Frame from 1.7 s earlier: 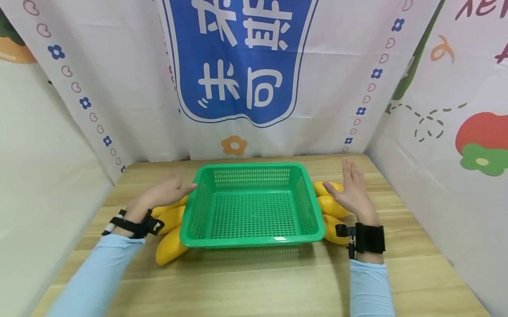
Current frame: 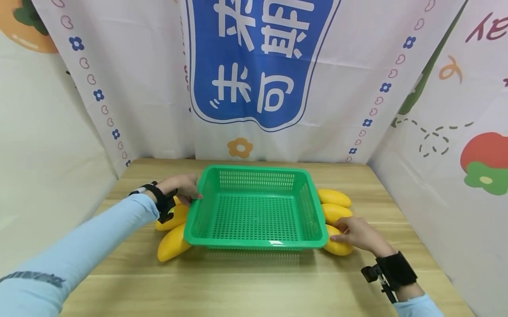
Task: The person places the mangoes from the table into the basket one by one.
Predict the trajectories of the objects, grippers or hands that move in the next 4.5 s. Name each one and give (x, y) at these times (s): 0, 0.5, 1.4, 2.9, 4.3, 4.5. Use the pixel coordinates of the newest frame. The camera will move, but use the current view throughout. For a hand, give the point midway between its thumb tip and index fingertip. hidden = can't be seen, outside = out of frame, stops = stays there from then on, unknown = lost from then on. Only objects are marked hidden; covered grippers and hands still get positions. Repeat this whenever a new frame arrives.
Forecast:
yellow mango: (337, 242) (335, 247) (355, 205) (288, 219) (284, 227) (284, 227)
right hand: (324, 233) (321, 240) (347, 200) (275, 217) (286, 194) (297, 181)

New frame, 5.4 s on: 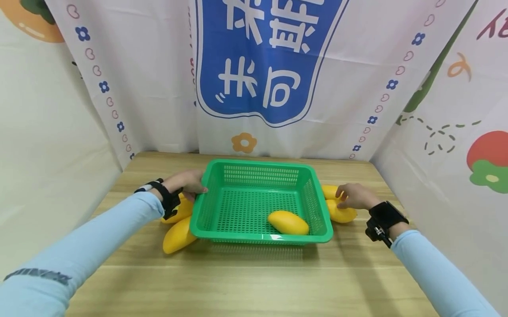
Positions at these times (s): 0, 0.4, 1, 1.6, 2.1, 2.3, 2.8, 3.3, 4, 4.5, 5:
yellow mango: (341, 211) (342, 214) (342, 218) (345, 211) (347, 190) (340, 183) (318, 177) (293, 179) (286, 197) (282, 207) (286, 207)
right hand: (329, 202) (329, 208) (327, 212) (335, 206) (338, 186) (331, 179) (310, 174) (284, 176) (274, 194) (271, 204) (276, 202)

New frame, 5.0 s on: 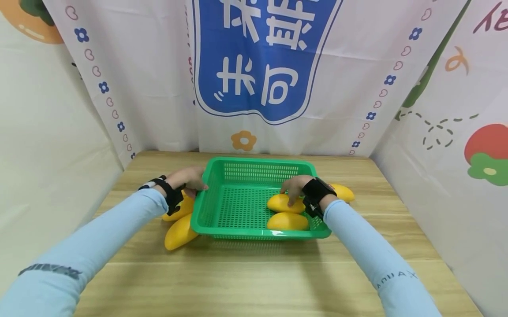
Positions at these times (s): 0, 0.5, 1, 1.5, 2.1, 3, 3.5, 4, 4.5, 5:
yellow mango: (341, 193) (341, 193) (341, 193) (341, 193) (341, 193) (339, 197) (341, 188) (345, 175) (331, 165) (303, 162)
right hand: (275, 199) (276, 192) (297, 153) (320, 159) (322, 180) (320, 193) (326, 184) (328, 170) (316, 161) (288, 159)

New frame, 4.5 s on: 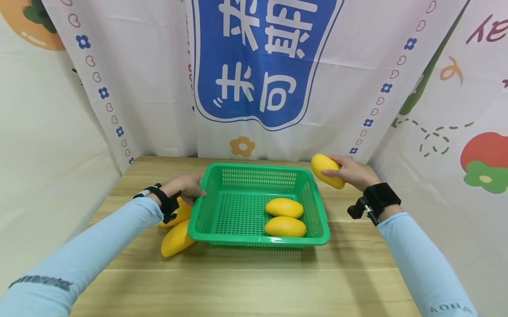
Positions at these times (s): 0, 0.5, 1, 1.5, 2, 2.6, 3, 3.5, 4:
yellow mango: (328, 171) (301, 168) (284, 175) (280, 186) (281, 192) stops
left hand: (198, 194) (198, 194) (198, 194) (198, 193) (197, 194) (198, 193) (194, 198) (186, 200) (178, 229)
right hand: (314, 167) (286, 164) (270, 174) (265, 185) (268, 190) (272, 184) (284, 174) (300, 185) (301, 190)

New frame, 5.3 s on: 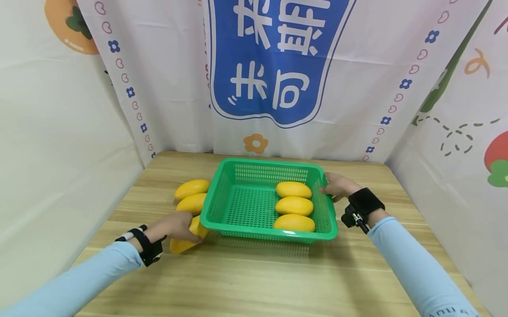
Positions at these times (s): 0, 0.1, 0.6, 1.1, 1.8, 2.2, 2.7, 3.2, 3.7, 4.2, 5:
yellow mango: (188, 236) (186, 235) (169, 219) (181, 193) (232, 190) (234, 199) (239, 215) stops
left hand: (189, 238) (187, 237) (171, 219) (183, 192) (230, 193) (232, 202) (235, 215) (233, 216) (239, 198) (209, 162) (193, 181)

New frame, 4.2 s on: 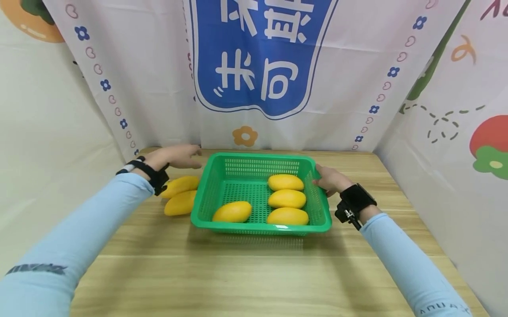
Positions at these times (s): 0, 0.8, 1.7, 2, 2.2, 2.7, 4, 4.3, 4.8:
yellow mango: (180, 186) (179, 185) (171, 180) (172, 169) (180, 166) (216, 171) (235, 198) stops
left hand: (196, 160) (180, 180) (172, 178) (172, 166) (179, 163) (215, 167) (233, 197) (232, 198) (232, 173)

